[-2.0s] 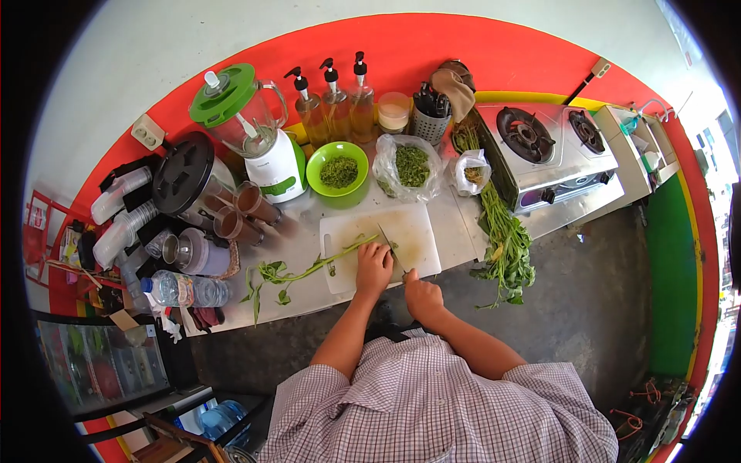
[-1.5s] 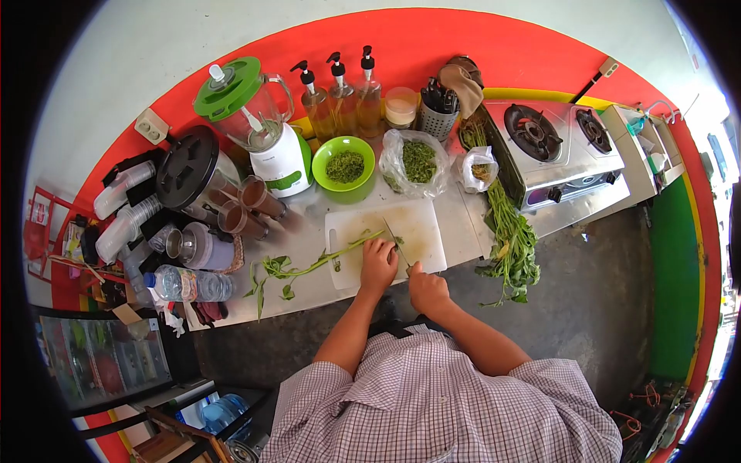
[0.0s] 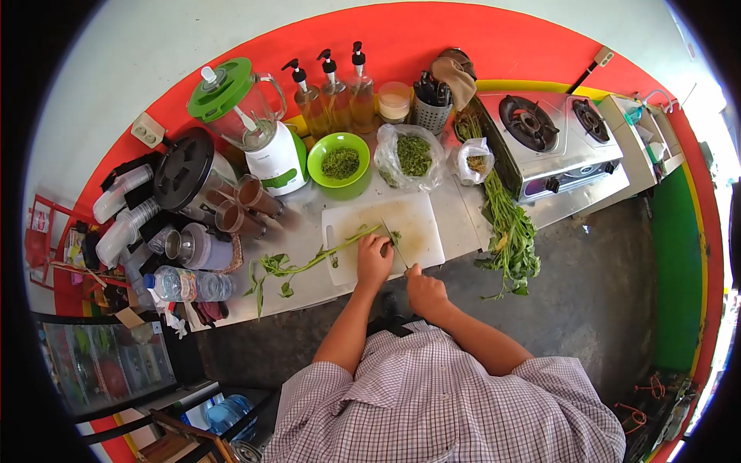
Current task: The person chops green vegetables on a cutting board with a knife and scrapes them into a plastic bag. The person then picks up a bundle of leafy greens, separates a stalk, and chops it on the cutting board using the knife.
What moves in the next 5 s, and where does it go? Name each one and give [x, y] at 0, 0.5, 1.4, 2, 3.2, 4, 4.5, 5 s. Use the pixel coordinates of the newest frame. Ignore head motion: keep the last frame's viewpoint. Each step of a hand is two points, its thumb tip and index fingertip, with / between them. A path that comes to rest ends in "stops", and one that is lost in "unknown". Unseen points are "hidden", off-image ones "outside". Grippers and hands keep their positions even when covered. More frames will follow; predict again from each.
kitchen knife: [398, 250] [394, 243] [397, 251] [397, 252] [393, 245] [396, 239] [402, 253] [419, 241]
small clump of green leaves: [393, 238] [393, 238] [392, 238] [392, 239] [393, 239] [406, 226] stops
left hand: [388, 245]/[387, 240] [390, 246]/[388, 241] [388, 246]/[386, 241] [387, 245]/[386, 240] [388, 246]/[386, 243] [384, 247]/[383, 243] [346, 235]/[340, 233] [317, 248]/[329, 262]
right hand: [415, 290]/[419, 275] [414, 284]/[418, 268] [411, 285]/[418, 275] [413, 287]/[419, 274] [412, 282]/[418, 266] [411, 280]/[418, 263] [423, 293]/[426, 274] [430, 282]/[437, 266]

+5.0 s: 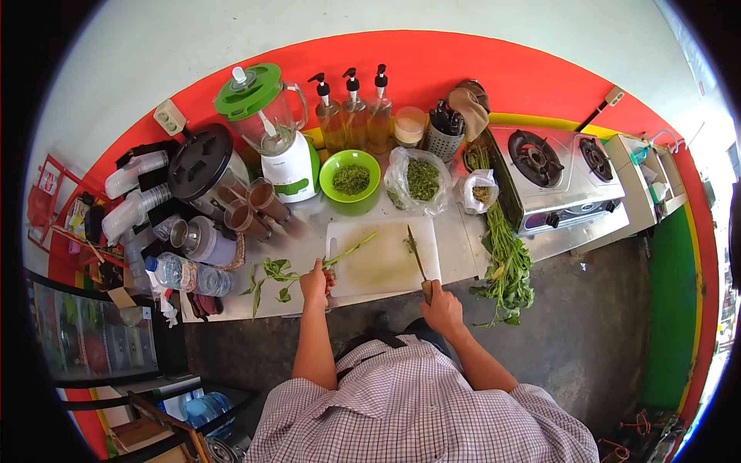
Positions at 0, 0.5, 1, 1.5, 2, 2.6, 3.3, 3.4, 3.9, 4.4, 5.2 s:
kitchen knife: [419, 263] [420, 273] [394, 270] [383, 269] [377, 274] [388, 267] [395, 266] [388, 269] [375, 273] [365, 272] [362, 270]
single leafy green stalk: [320, 267] [315, 269] [330, 274] [337, 281] [330, 282] [325, 284] [323, 287] [323, 281] [326, 272] stops
left hand: [320, 258]/[330, 273] [318, 266]/[327, 271] [326, 274]/[334, 272] [336, 279]/[342, 280] [326, 279]/[337, 281] [326, 277]/[336, 282] [324, 279]/[334, 284] [327, 277]/[336, 281] [332, 270]/[338, 270] [338, 267]/[344, 270] [339, 264]/[344, 268]
right hand: [426, 303]/[434, 288] [432, 306]/[440, 296] [415, 296]/[421, 284] [400, 298]/[407, 287] [398, 301]/[405, 289] [403, 297]/[411, 286] [407, 297]/[415, 287] [404, 300]/[412, 289] [397, 303]/[403, 289] [388, 302]/[394, 289] [383, 301]/[390, 288]

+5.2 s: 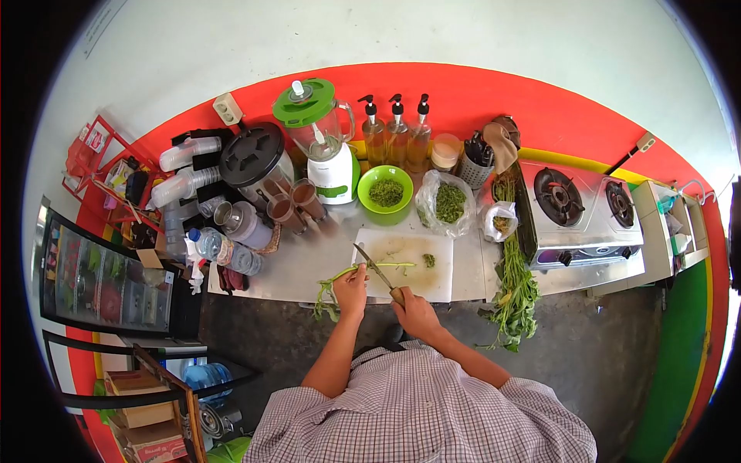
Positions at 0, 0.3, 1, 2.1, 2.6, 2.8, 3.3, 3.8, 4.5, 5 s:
kitchen knife: [381, 274] [396, 271] [382, 274] [388, 276] [388, 279] [390, 271] [401, 271] [393, 272] [404, 280] [396, 261]
single leafy green stalk: [352, 267] [351, 264] [347, 262] [340, 245] [341, 242] [340, 242] [340, 242] [344, 242] [337, 226] [374, 247]
left hand: [362, 265]/[366, 270] [354, 262]/[357, 261] [353, 257]/[356, 263] [353, 243]/[350, 253] [355, 241]/[351, 253] [354, 241]/[349, 256] [353, 242]/[349, 259] [355, 242]/[351, 254] [342, 225]/[350, 228] [374, 257]/[379, 247]
right hand: [394, 304]/[403, 294] [405, 301]/[414, 292] [397, 301]/[404, 288] [410, 300]/[415, 292] [408, 299]/[413, 291] [411, 295]/[416, 287] [416, 294]/[422, 288] [418, 291]/[420, 282] [429, 306]/[425, 300] [391, 279]/[397, 272]

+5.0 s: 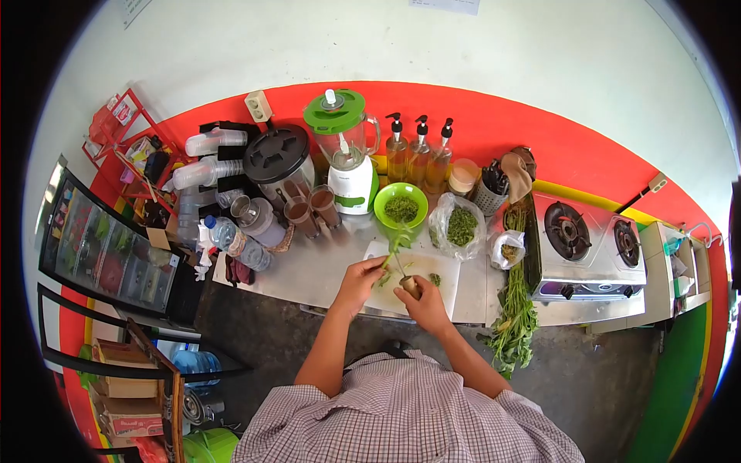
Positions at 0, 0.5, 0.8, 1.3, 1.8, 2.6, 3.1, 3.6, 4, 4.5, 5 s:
kitchen knife: [404, 275] [401, 242] [370, 279] [388, 276] [418, 265] [388, 266] [377, 273] [373, 274] [384, 268] [346, 260] [316, 270]
single leafy green stalk: [384, 259] [383, 283] [380, 278] [394, 271] [394, 278] [390, 264] [380, 267] [375, 274] [375, 276] [351, 278] [316, 289]
left hand: [384, 269]/[389, 260] [378, 291]/[381, 286] [375, 284]/[375, 281] [384, 283]/[384, 278] [379, 287]/[388, 281] [386, 274]/[387, 274] [376, 270]/[382, 272] [373, 275]/[382, 278] [375, 274]/[383, 274] [348, 279]/[356, 279] [313, 291]/[321, 290]
right hand: [397, 292]/[404, 286] [394, 276]/[397, 280] [385, 302]/[393, 302] [399, 299]/[407, 302] [404, 278]/[407, 279] [399, 289]/[403, 285] [392, 293]/[399, 289] [387, 296]/[395, 290] [393, 291]/[401, 284] [357, 280]/[360, 272] [330, 292]/[331, 282]

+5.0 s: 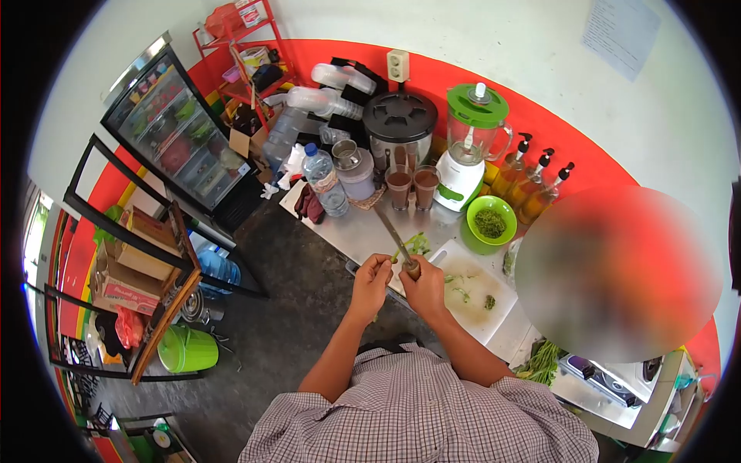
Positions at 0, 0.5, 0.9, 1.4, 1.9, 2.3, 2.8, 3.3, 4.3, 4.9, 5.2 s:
kitchen knife: [399, 243] [455, 253] [488, 268] [436, 264] [434, 304] [428, 321] [477, 276] [484, 274] [473, 271] [476, 264] [482, 273]
single leafy green stalk: [393, 260] [402, 260] [435, 256] [440, 264] [434, 296] [417, 321] [438, 284] [449, 255] [477, 264] [471, 270] [467, 276]
left hand: [389, 261]/[396, 264] [398, 266]/[405, 262] [429, 261]/[436, 259] [439, 272]/[442, 269] [437, 312]/[436, 305] [419, 334]/[414, 323] [434, 293]/[439, 285] [444, 262]/[449, 259] [470, 265]/[471, 269] [471, 270]/[471, 274] [465, 276]/[464, 278]
right hand: [403, 270]/[408, 261] [448, 275]/[452, 273] [477, 287]/[484, 287] [449, 289]/[455, 273] [455, 319]/[449, 297] [447, 330]/[438, 314] [483, 300]/[483, 283] [482, 294]/[489, 285] [470, 289]/[484, 273] [468, 284]/[478, 269] [474, 288]/[483, 275]

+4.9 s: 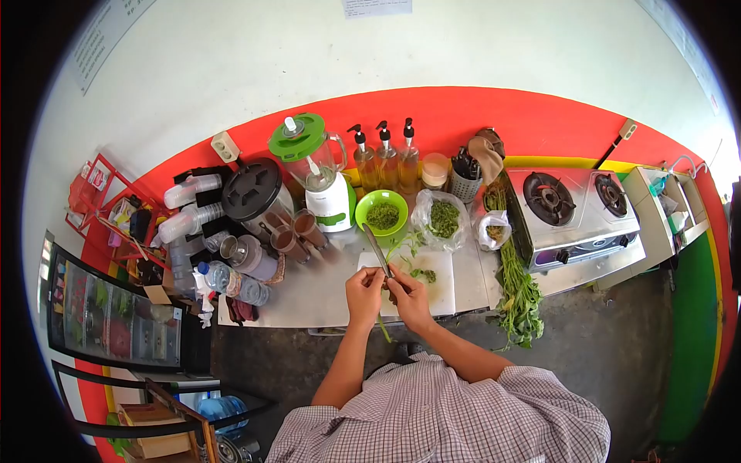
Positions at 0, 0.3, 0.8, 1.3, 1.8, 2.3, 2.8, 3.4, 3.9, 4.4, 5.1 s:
kitchen knife: [383, 262] [396, 263] [422, 280] [391, 280] [387, 276] [398, 283] [398, 279] [393, 295] [380, 295] [389, 294] [436, 304]
single leafy green stalk: [382, 270] [386, 275] [363, 280] [381, 284] [380, 283] [364, 280] [373, 274] [369, 290] [365, 296] [340, 293] [343, 265]
left hand: [381, 270]/[384, 273] [385, 276]/[386, 278] [363, 282]/[366, 280] [381, 287]/[380, 284] [378, 288]/[378, 282] [365, 283]/[363, 279] [373, 272]/[374, 272] [368, 289]/[372, 290] [364, 294]/[366, 294] [344, 279]/[345, 278] [346, 271]/[340, 256]
right hand: [389, 282]/[388, 264] [399, 279]/[399, 263] [424, 288]/[421, 276] [405, 296]/[401, 273] [392, 290]/[389, 276] [401, 285]/[394, 281] [402, 286]/[396, 275] [397, 295]/[385, 288] [380, 295]/[374, 289] [384, 294]/[383, 299] [435, 317]/[438, 301]

